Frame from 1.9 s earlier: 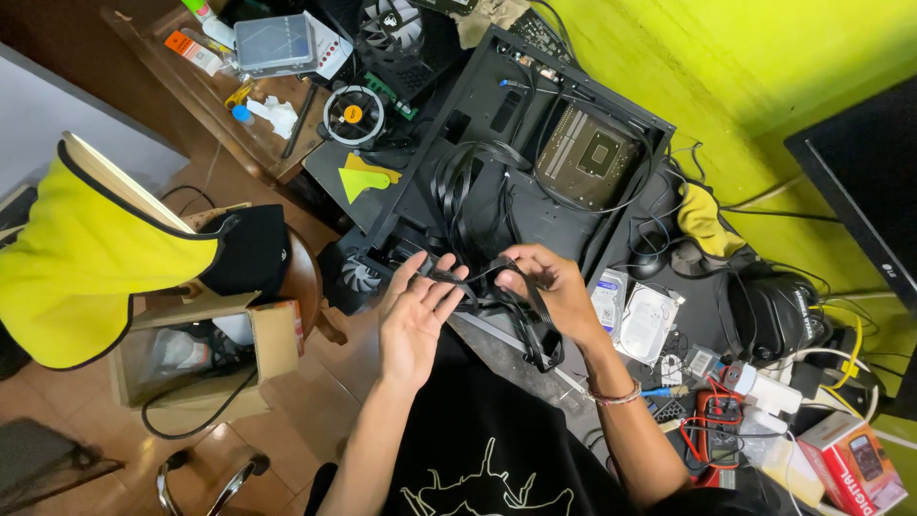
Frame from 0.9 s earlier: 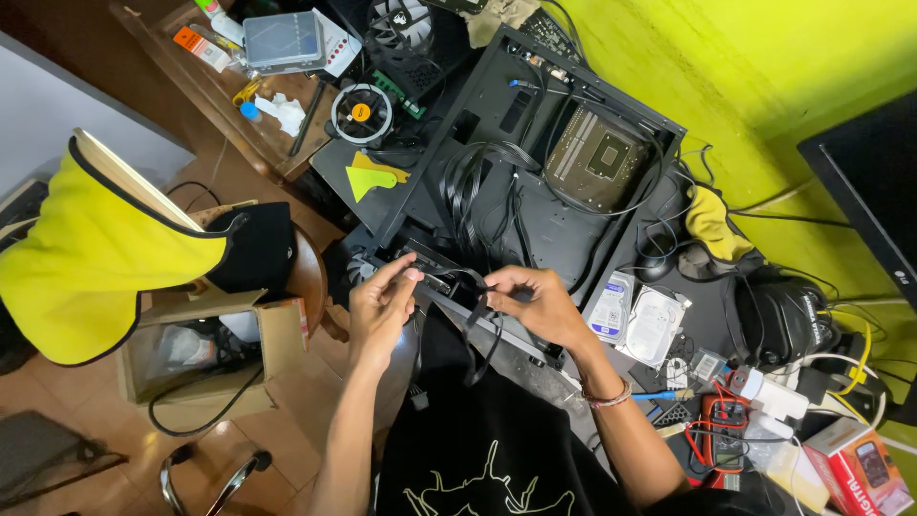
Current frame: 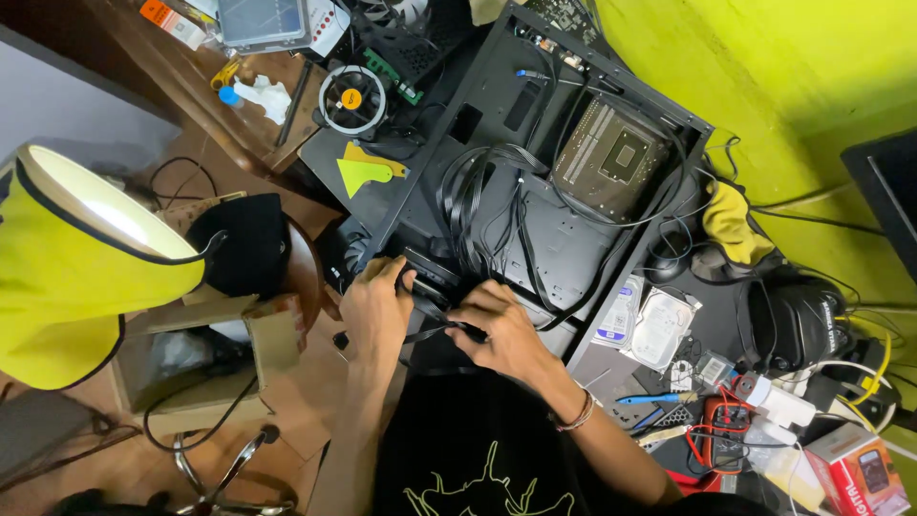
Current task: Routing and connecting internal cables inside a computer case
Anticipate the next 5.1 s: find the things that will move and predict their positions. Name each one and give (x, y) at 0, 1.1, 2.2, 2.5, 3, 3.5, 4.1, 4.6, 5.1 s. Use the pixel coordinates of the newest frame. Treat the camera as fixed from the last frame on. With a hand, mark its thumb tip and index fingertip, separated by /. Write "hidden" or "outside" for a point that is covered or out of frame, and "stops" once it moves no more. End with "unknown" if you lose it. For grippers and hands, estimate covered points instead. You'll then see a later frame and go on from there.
black flat power cable with connectors: (434, 327) (430, 302) (433, 305) (434, 309) (434, 313) (442, 282) (431, 283) (432, 287) (423, 300)
left hand: (410, 275)/(403, 261) (412, 265)/(405, 259) (411, 266)/(407, 263) (411, 269)/(405, 262) (408, 272)/(409, 263) (390, 289)/(394, 260) (378, 324)/(365, 297) (392, 334)/(389, 330) (387, 342)/(382, 331)
right hand: (447, 332)/(447, 322) (446, 311)/(448, 309) (442, 317)/(448, 317) (442, 321)/(447, 317) (442, 326)/(450, 323) (482, 283)/(472, 278) (480, 300)/(476, 284) (485, 308)/(478, 291) (476, 324)/(471, 304)

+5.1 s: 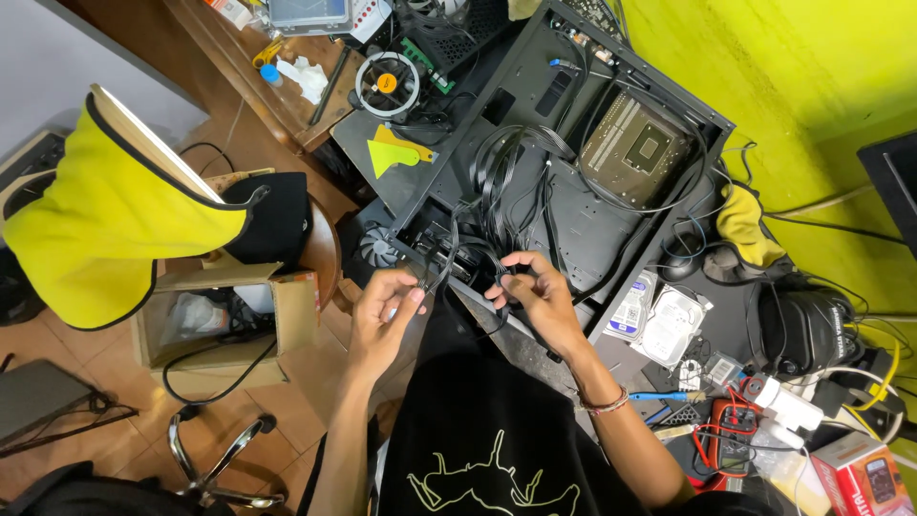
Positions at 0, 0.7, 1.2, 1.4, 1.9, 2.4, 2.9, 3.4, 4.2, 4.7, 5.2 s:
black flat power cable with connectors: (456, 255) (467, 261) (471, 269) (463, 257) (469, 260) (471, 240) (469, 243) (472, 248) (472, 237) (477, 239) (470, 211)
left hand: (419, 293)/(414, 283) (452, 305)/(429, 282) (453, 301)/(444, 283) (416, 286)/(425, 271) (419, 251)/(434, 247) (426, 248)/(435, 238) (416, 252)/(419, 247) (425, 261)/(427, 254) (420, 241)/(413, 239) (422, 248)/(429, 244) (430, 242)/(419, 241)
right hand: (505, 282)/(501, 263) (502, 292)/(492, 271) (502, 294)/(494, 272) (502, 293)/(494, 273) (505, 283)/(498, 262) (512, 271)/(508, 243) (523, 247)/(512, 228) (521, 255)/(512, 237) (522, 242)/(513, 225) (527, 239)/(516, 221) (515, 199)/(507, 184)

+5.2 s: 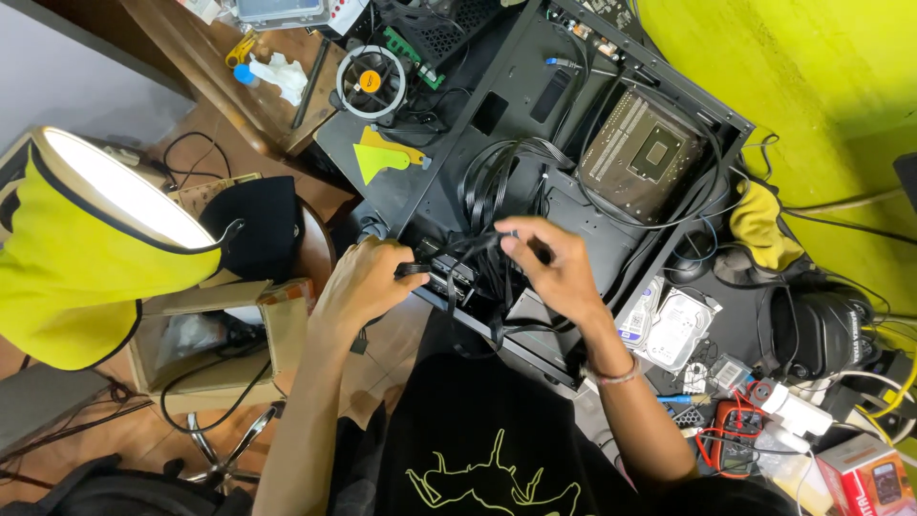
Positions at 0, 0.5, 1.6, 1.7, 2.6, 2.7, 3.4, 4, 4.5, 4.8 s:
black flat power cable with connectors: (458, 251) (444, 231) (453, 264) (455, 264) (449, 228) (452, 226) (439, 215) (440, 217) (438, 218) (437, 226)
left hand: (418, 280)/(406, 278) (415, 286)/(415, 269) (417, 260)/(424, 262) (420, 260)/(429, 263) (426, 155)/(455, 127) (432, 154)/(462, 114) (456, 100)/(471, 76) (471, 97)/(477, 80) (473, 119)/(477, 97) (475, 127)/(481, 113)
right hand: (506, 242)/(496, 228) (480, 208)/(478, 193) (503, 276)/(477, 260) (505, 278)/(480, 263) (472, 317)/(467, 280) (469, 312)/(465, 275) (448, 297)/(449, 286) (451, 295)/(456, 283) (449, 294)/(454, 283) (444, 291)/(448, 280)

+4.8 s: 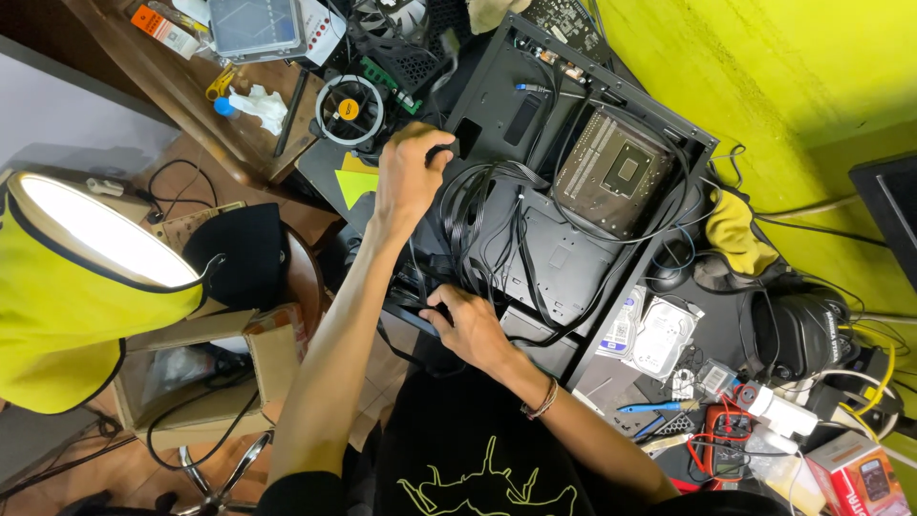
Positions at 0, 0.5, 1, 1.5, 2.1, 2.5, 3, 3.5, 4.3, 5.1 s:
black flat power cable with connectors: (414, 251) (416, 253) (416, 254) (415, 254) (411, 253) (401, 262) (403, 296) (399, 321) (421, 301) (419, 332)
left hand: (447, 154)/(452, 140) (461, 156)/(460, 149) (461, 155)/(459, 148) (460, 154)/(456, 146) (453, 160)/(451, 151) (405, 199)/(409, 169) (395, 271)/(369, 197) (383, 271)/(393, 256) (398, 300)/(396, 288) (389, 283)/(420, 274)
right hand: (424, 314)/(428, 303) (425, 313)/(429, 303) (427, 314)/(429, 304) (428, 307)/(433, 298) (428, 308)/(434, 299) (431, 316)/(439, 307) (448, 334)/(457, 337) (430, 336)/(433, 331) (460, 311)/(457, 303) (443, 353)/(439, 350)

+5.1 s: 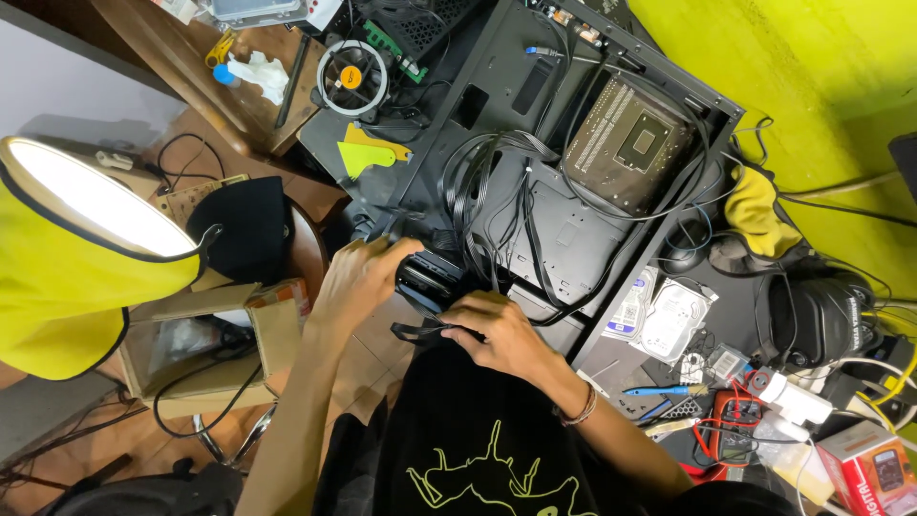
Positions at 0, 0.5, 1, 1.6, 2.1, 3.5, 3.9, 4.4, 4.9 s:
left hand: (389, 258)/(420, 249) (386, 269)/(432, 247) (385, 269)/(423, 249) (388, 260)/(431, 248) (393, 252)/(412, 248) (419, 265)/(402, 264) stops

